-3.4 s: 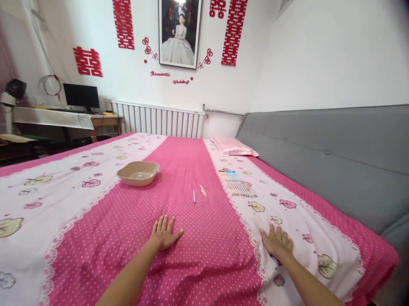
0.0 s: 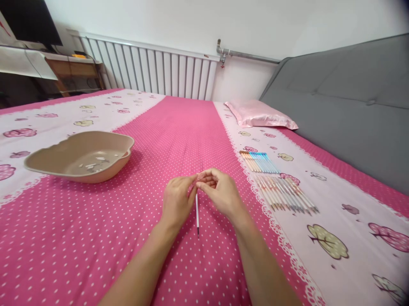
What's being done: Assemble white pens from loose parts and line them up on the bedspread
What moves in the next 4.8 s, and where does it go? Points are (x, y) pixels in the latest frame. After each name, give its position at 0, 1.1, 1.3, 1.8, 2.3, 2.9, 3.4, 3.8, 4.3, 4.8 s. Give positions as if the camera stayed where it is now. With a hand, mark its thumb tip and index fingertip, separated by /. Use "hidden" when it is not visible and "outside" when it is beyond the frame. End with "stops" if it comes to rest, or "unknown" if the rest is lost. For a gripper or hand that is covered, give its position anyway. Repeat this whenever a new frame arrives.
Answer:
white pen refill with dark tip: (197, 212) (197, 212) (197, 212) (197, 212) (197, 213) (217, 172) (228, 155) (224, 158) (219, 160) (214, 163)
translucent pen grip section: (200, 181) (213, 196) (213, 195) (203, 194) (188, 177) (195, 180) (205, 187) stops
white and pink patterned pen barrel: (194, 182) (191, 191) (188, 197) stops
left hand: (197, 184)/(199, 176) (194, 191)/(188, 191) (193, 188)/(189, 183) (200, 189)/(207, 184) (193, 181)/(191, 179) (199, 186)/(197, 185) (205, 192)/(205, 191) stops
right hand: (197, 183)/(198, 178) (214, 197)/(220, 193) (214, 197)/(214, 197) (200, 188)/(199, 185) (193, 214)/(200, 210) (215, 171)/(228, 149) (231, 161)/(243, 132) (228, 162)/(237, 133) (223, 163)/(229, 136) (218, 164)/(223, 140)

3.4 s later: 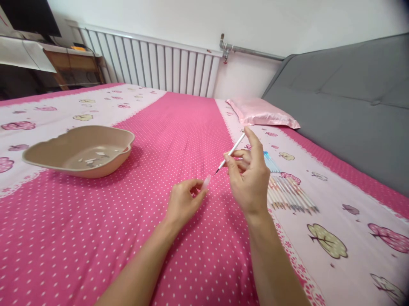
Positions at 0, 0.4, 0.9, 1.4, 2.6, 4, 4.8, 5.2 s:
white pen refill with dark tip: (231, 152) (226, 155) (221, 157) (216, 160) (183, 162) (207, 178) (211, 179) (211, 177)
translucent pen grip section: (206, 184) (208, 185) (207, 184) (206, 184) (184, 170) (205, 183) stops
white and pink patterned pen barrel: (190, 193) (190, 193) (190, 193) (190, 193) (190, 193) (232, 143) (225, 148) (221, 149)
left hand: (206, 189)/(206, 188) (206, 190)/(208, 189) (206, 190)/(208, 188) (207, 189)/(208, 187) (190, 173)/(188, 170) (207, 189)/(206, 190) stops
right hand: (233, 158)/(247, 128) (230, 158)/(240, 130) (225, 160)/(232, 133) (220, 161)/(225, 136) (209, 172)/(200, 163) (229, 152)/(228, 149) (224, 154)/(221, 150) (219, 156)/(217, 153)

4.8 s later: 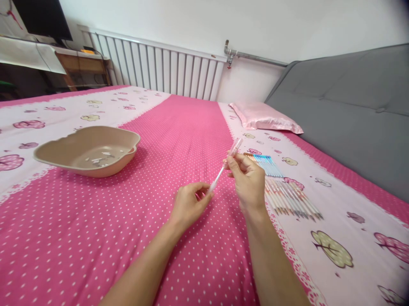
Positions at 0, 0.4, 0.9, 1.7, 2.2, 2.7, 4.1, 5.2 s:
white and pink patterned pen barrel: (233, 151) (229, 153) (222, 157) (219, 158) (217, 158) (218, 158) (216, 159) (220, 160)
right hand: (230, 157)/(227, 154) (225, 159)/(222, 156) (219, 162)/(217, 158) (216, 164)/(214, 160) (213, 168)/(213, 160) (212, 169)/(213, 160) (212, 171)/(214, 165) (217, 170)/(216, 158)

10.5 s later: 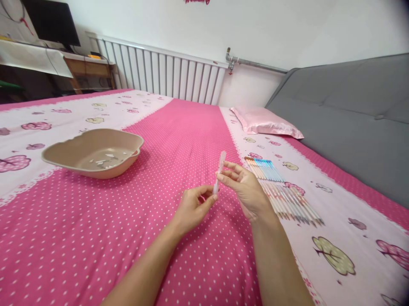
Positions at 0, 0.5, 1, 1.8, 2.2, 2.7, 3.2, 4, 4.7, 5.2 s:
left hand: (219, 195)/(220, 198) (218, 194)/(219, 198) (220, 196)/(220, 197) (217, 193)/(220, 198) (219, 195)/(220, 197) (218, 195)/(216, 195) (218, 193)/(221, 201) (217, 190)/(224, 190) (217, 190)/(222, 202) (218, 191)/(217, 207)
right hand: (218, 176)/(220, 163) (220, 170)/(219, 158) (218, 176)/(218, 163) (218, 172)/(215, 159) (216, 176)/(218, 164) (213, 178)/(217, 164) (216, 174)/(212, 164) (216, 175)/(211, 167) stops

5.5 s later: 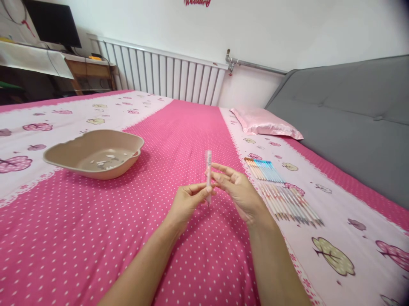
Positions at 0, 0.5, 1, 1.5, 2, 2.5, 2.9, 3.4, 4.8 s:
translucent pen grip section: (209, 191) (195, 178) (196, 176) (227, 169) (312, 205) (317, 210) (316, 210) (315, 208) hidden
white and pink patterned pen barrel: (209, 166) (190, 157) (189, 155) (226, 148) (302, 190) (305, 194) (304, 194) (304, 192) hidden
left hand: (213, 189)/(216, 188) (202, 181)/(199, 180) (205, 179)/(197, 178) (202, 176)/(198, 175) (201, 176)/(196, 176) (203, 177)/(197, 177) (203, 178)/(197, 178) (204, 179)/(198, 180) outside/(141, 303)
right hand: (215, 174)/(212, 165) (196, 196)/(201, 187) (194, 188)/(200, 187) (227, 174)/(226, 174) (316, 204)/(312, 203) (321, 208)/(326, 210) (321, 210)/(324, 211) (323, 198)/(326, 195) outside

